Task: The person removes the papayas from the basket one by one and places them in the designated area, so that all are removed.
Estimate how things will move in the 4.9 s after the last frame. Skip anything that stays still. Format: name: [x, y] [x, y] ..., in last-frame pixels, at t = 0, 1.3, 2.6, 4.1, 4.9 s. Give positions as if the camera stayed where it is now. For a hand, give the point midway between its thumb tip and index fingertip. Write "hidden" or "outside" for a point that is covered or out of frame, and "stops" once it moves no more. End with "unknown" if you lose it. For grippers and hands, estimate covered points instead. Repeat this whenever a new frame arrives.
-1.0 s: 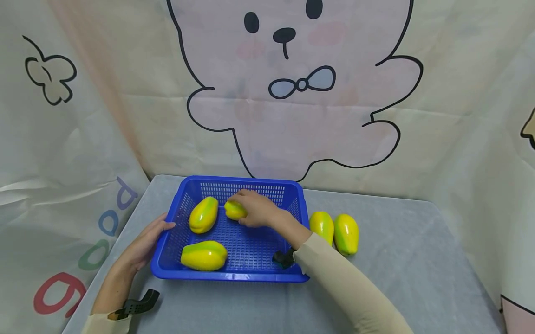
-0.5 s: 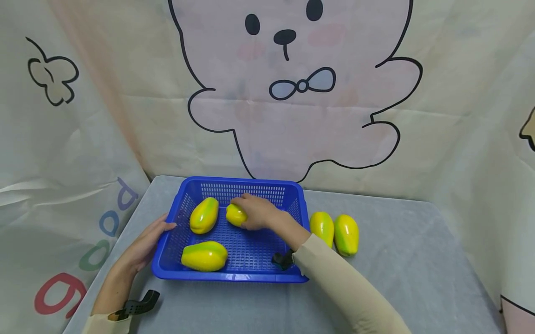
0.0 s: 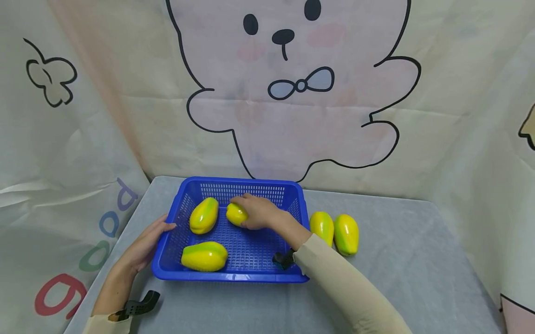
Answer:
yellow-green papaya: [239, 214] [250, 219] [261, 225] [284, 219] [316, 220]
right hand: [237, 214] [247, 219] [258, 226] [288, 215] [324, 215]

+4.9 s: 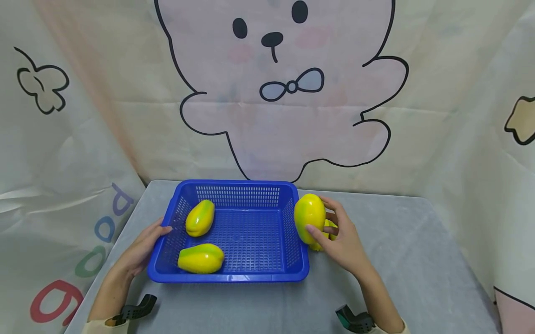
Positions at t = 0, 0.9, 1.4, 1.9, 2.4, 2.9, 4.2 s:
yellow-green papaya: [310, 219] [331, 223] [344, 226] [356, 229] [363, 231] [368, 233] [367, 237]
right hand: [317, 213] [337, 217] [352, 220] [367, 223] [373, 225] [376, 227] [375, 229]

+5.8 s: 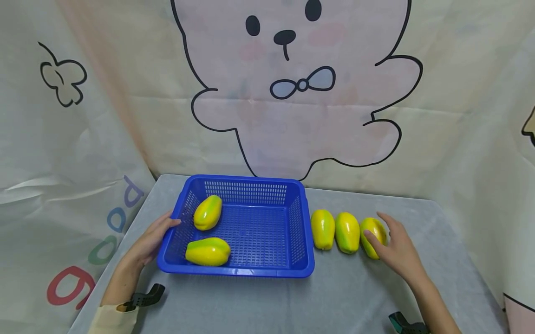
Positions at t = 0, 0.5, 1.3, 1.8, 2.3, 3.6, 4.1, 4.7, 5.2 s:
right hand: [376, 225] [360, 220] [339, 223] [327, 222] [315, 221] [270, 225] [256, 225] [240, 229] [217, 239]

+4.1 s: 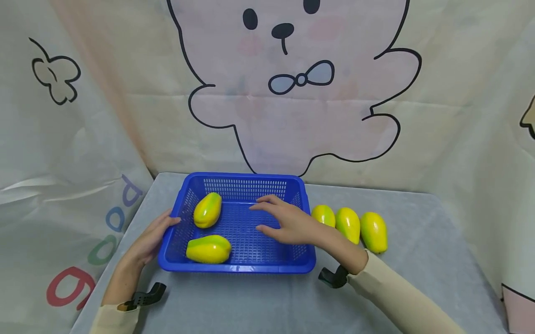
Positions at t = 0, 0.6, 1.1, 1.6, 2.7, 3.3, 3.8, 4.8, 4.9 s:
yellow-green papaya: [209, 250] [209, 250] [209, 250] [209, 250] [208, 251] [212, 246] [219, 239] [230, 239] [230, 239]
right hand: [257, 221] [241, 226] [218, 236] [208, 240] [206, 252] [209, 248] [215, 239] [230, 238] [230, 239]

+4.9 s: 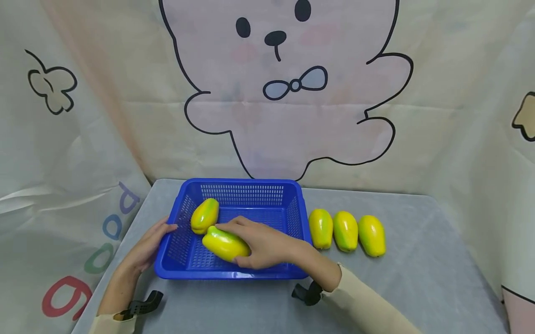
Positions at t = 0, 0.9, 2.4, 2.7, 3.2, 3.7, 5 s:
yellow-green papaya: [227, 245] [249, 246] [286, 242] [300, 245] [325, 240] [330, 250] [331, 266]
right hand: [226, 245] [249, 246] [291, 242] [306, 243] [332, 240] [338, 247] [334, 259]

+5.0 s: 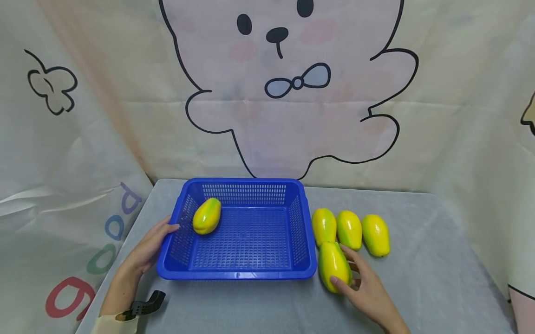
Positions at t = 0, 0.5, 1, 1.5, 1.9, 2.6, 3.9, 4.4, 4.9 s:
right hand: [337, 259] [336, 265] [337, 264] [339, 260] [341, 258] [343, 257] [342, 253] [340, 251] [327, 243]

